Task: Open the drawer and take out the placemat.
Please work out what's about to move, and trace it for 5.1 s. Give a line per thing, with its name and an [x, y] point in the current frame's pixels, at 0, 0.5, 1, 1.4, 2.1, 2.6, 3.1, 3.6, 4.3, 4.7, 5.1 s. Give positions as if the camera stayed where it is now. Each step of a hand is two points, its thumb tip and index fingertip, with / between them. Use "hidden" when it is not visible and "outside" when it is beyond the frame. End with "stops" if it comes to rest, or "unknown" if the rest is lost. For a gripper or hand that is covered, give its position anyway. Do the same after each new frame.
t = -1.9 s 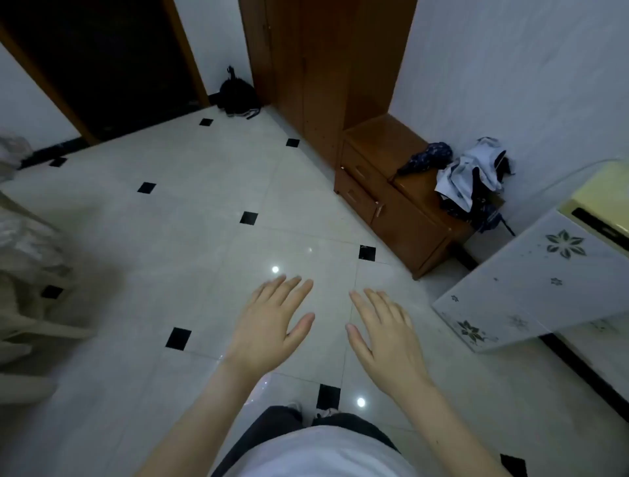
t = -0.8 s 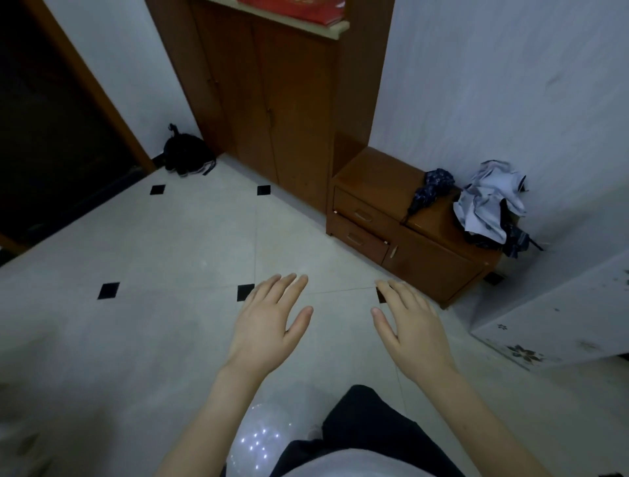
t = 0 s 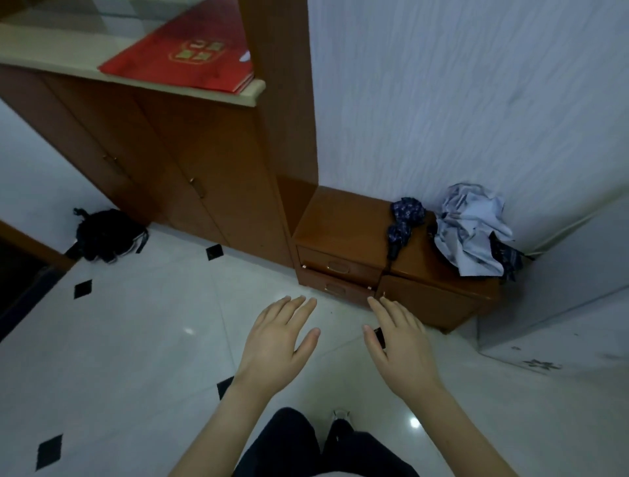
wooden drawer with brass handle: [338, 267] [338, 267] [338, 267] [338, 267] [338, 267] [338, 265] [331, 276] [327, 291] [328, 297] [326, 305] [324, 316]
left hand: [314, 328]/[311, 302] [310, 257]/[314, 247] [324, 255]/[328, 244] [333, 258]/[335, 243] [333, 272]/[336, 268] [335, 275]/[343, 270] [325, 298]/[331, 296] [324, 309]/[324, 308] [337, 302]/[324, 297] [335, 308]/[319, 304] [330, 321]/[315, 313]
right hand: [368, 326]/[371, 303] [338, 263]/[347, 253] [336, 262]/[343, 254] [337, 260]/[342, 248] [342, 260]/[342, 246] [339, 263]/[342, 246] [344, 256]/[343, 244] stops

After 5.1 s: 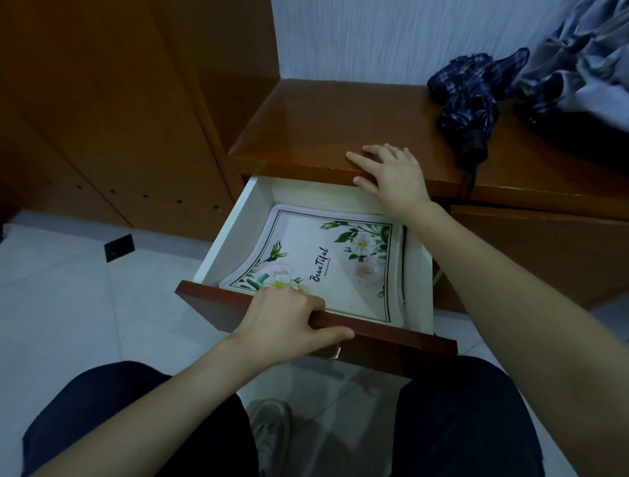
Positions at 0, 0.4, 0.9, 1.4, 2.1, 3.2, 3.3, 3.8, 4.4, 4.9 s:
wooden drawer with brass handle: [329, 320] [326, 339] [306, 333] stops
white floral placemat with 'Beautiful' lettering: [317, 266] [317, 266] [317, 266] [317, 266] [314, 248] stops
left hand: [352, 329]/[304, 316] [346, 353]/[299, 334] [338, 305]/[302, 316] [314, 277]/[311, 276] [289, 307]/[304, 291] [273, 312]/[282, 290] [271, 310]/[283, 287] [280, 283]/[280, 286] [275, 307]/[277, 293] [270, 286]/[294, 276]
right hand: [356, 176]/[350, 152] [357, 175]/[350, 151] [353, 188]/[346, 165] [320, 264]/[314, 249] [294, 319]/[298, 292] [302, 288]/[308, 301] [302, 289]/[309, 301] [298, 323]/[304, 302] [304, 312]/[304, 306] [299, 315]/[295, 290]

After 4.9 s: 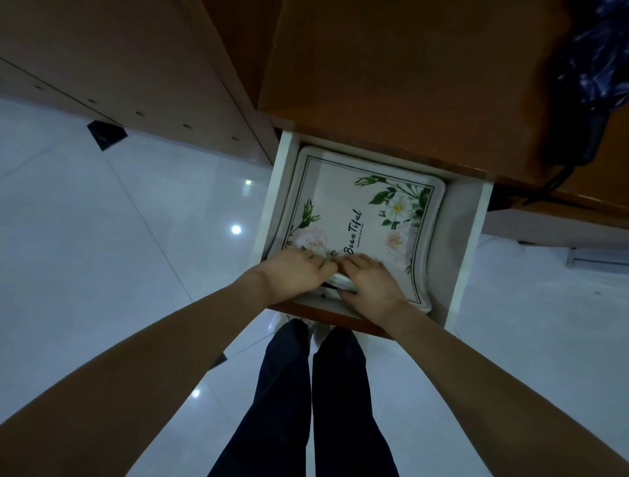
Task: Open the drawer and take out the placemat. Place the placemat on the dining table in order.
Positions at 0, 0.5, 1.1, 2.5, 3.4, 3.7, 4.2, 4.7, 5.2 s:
white floral placemat with 'Beautiful' lettering: [354, 231] [363, 223] [364, 225] [358, 291] hidden hidden hidden hidden hidden
stack of colorful wildflower placemats: hidden [324, 263] [343, 279] hidden hidden hidden hidden hidden hidden
left hand: [317, 273]/[337, 258] [304, 211]/[300, 185] [313, 251]/[316, 210] [239, 333]/[265, 224] unknown
right hand: [341, 292]/[334, 262] [359, 282]/[349, 243] [359, 266]/[349, 256] [437, 350]/[445, 278] unknown

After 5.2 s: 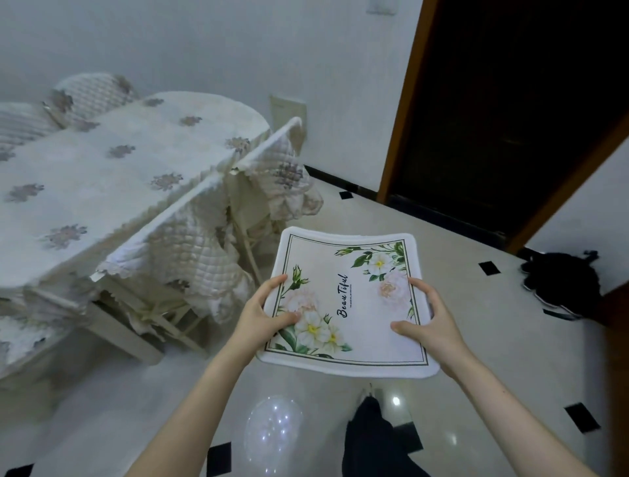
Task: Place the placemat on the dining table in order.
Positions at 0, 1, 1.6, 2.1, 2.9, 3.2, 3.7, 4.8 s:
white floral placemat with 'Beautiful' lettering: [345, 300] [342, 132] [341, 85] [320, 69] [250, 67] [234, 64] [213, 67] [207, 95]
left hand: [299, 315]/[289, 277] [318, 139]/[309, 121] [322, 92]/[313, 79] [309, 75]/[297, 67] [247, 75]/[232, 71] [236, 72]/[223, 69] [223, 72]/[211, 72] [225, 98]/[225, 105]
right hand: [395, 329]/[407, 284] [370, 143]/[376, 122] [363, 92]/[365, 76] [339, 74]/[334, 59] [264, 66]/[254, 57] [244, 61]/[230, 53] [217, 64]/[200, 59] [203, 88]/[187, 91]

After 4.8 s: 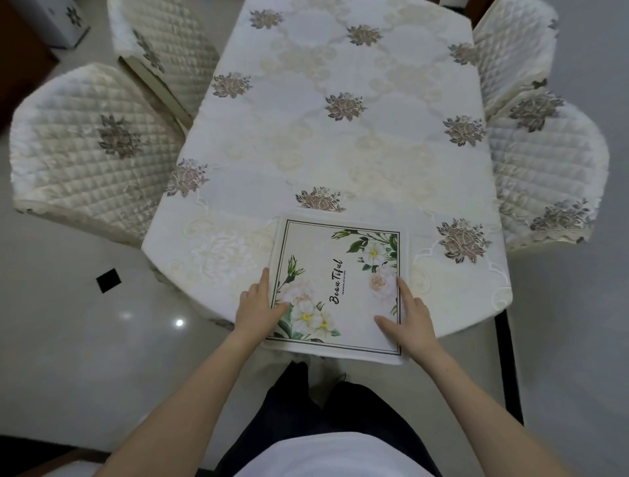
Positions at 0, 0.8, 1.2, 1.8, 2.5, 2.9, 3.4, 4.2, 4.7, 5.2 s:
white floral placemat with 'Beautiful' lettering: [337, 285] [338, 288] [338, 289] [349, 288] [342, 313] [230, 340] outside outside outside outside
left hand: [288, 303]/[264, 269] [291, 299]/[277, 275] [291, 304]/[295, 272] [299, 302]/[302, 270] [285, 332]/[277, 297] [169, 392]/[150, 361] outside outside outside outside
right hand: [376, 316]/[400, 278] [392, 306]/[400, 282] [389, 316]/[388, 281] [406, 312]/[405, 283] [406, 322]/[401, 290] [306, 323]/[290, 293] [86, 355]/[61, 321] outside outside outside

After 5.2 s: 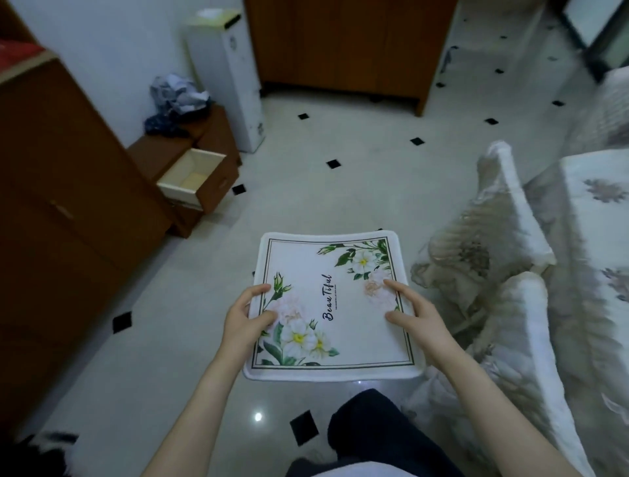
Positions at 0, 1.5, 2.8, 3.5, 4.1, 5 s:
white floral placemat with 'Beautiful' lettering: [330, 302] [438, 90] [608, 72] outside outside outside
left hand: [274, 317]/[272, 288] [410, 85]/[418, 74] [594, 65]/[616, 56] outside outside outside
right hand: [388, 314]/[383, 283] [460, 104]/[477, 91] [603, 87]/outside outside outside outside

